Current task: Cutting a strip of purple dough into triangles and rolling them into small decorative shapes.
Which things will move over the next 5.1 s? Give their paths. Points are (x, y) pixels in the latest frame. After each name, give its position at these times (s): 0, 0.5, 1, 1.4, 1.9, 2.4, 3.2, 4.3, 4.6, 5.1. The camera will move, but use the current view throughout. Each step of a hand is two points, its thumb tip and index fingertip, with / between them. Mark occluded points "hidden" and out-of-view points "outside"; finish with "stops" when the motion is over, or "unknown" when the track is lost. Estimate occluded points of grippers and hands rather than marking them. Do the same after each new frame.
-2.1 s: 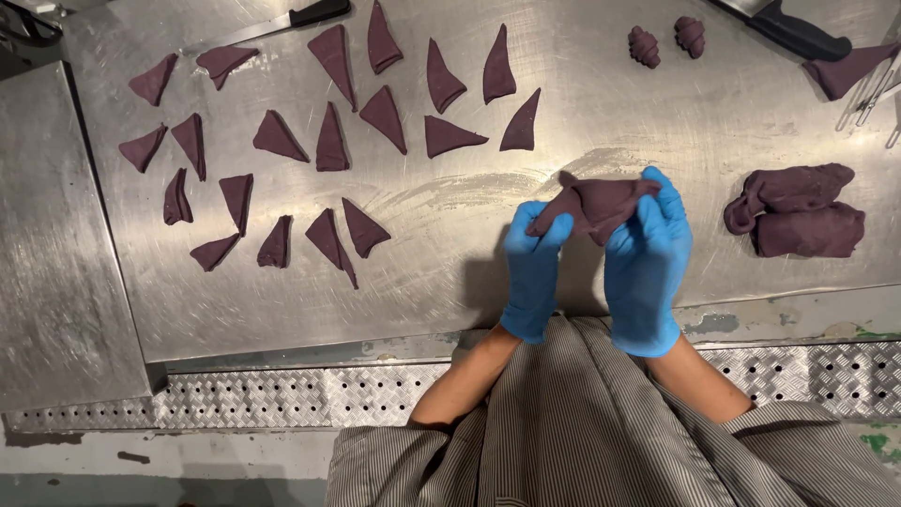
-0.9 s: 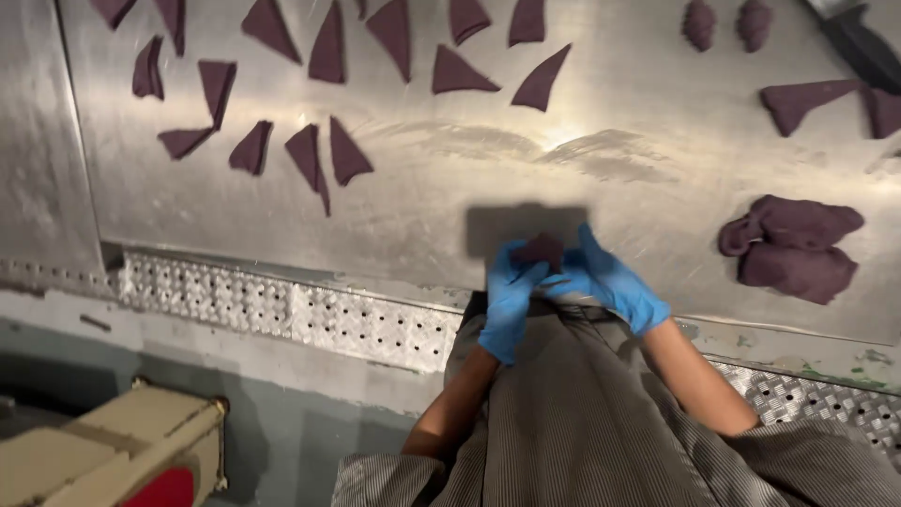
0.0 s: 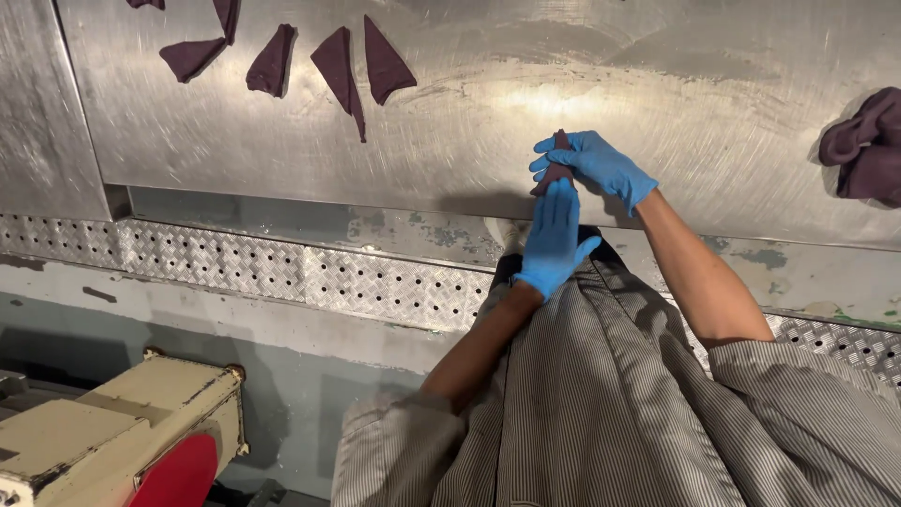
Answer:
purple dough triangle: (556, 166) (554, 157) (547, 140) (545, 136) (553, 168) (541, 181) (544, 183) (541, 176) stops
left hand: (598, 239)/(567, 191) (590, 240)/(566, 187) (583, 250)/(568, 193) (585, 245)/(568, 190) (537, 220)/(522, 192) (503, 221)/(513, 208) (535, 207)/(542, 181) (537, 214)/(528, 207) (538, 207)/(530, 197) (540, 214)/(532, 198)
right hand: (551, 153)/(537, 150) (544, 120)/(530, 122) (528, 56)/(511, 67) (520, 25)/(504, 43) (569, 210)/(579, 181) (574, 216)/(563, 206) (557, 208)/(558, 199) stops

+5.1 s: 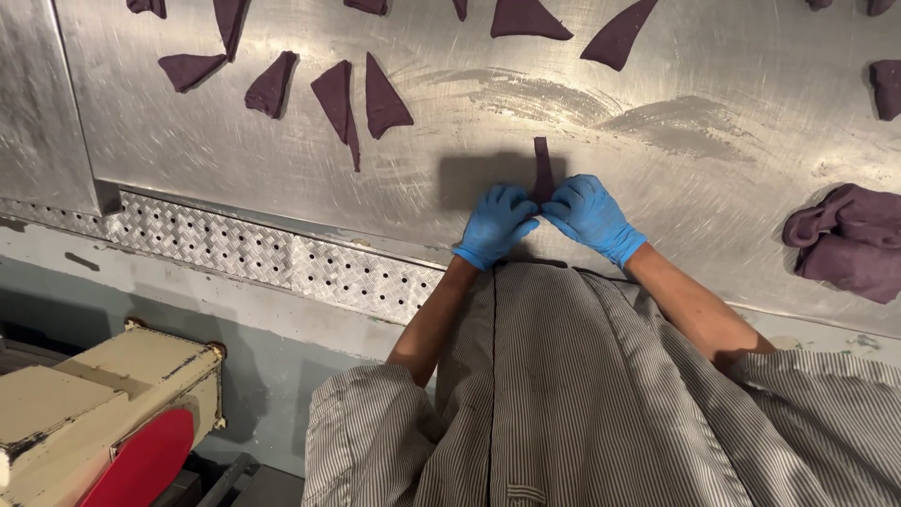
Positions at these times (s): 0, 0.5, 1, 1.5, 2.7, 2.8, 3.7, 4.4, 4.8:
purple dough triangle: (543, 183) (539, 186) (539, 186) (541, 183) (550, 160) (536, 140) (600, 177) (626, 185) (626, 187)
left hand: (536, 222)/(530, 206) (535, 223)/(533, 205) (537, 217)/(535, 198) (538, 209)/(533, 193) (542, 178)/(543, 149) (537, 160)/(535, 141) (585, 197)/(605, 171) (603, 199)/(626, 175) (599, 190)/(618, 176)
right hand: (546, 218)/(548, 207) (550, 219)/(554, 207) (547, 217)/(550, 204) (546, 211)/(551, 194) (548, 180)/(563, 126) (543, 173)/(568, 102) (617, 195)/(612, 124) (651, 191)/(653, 124) (667, 190)/(678, 122)

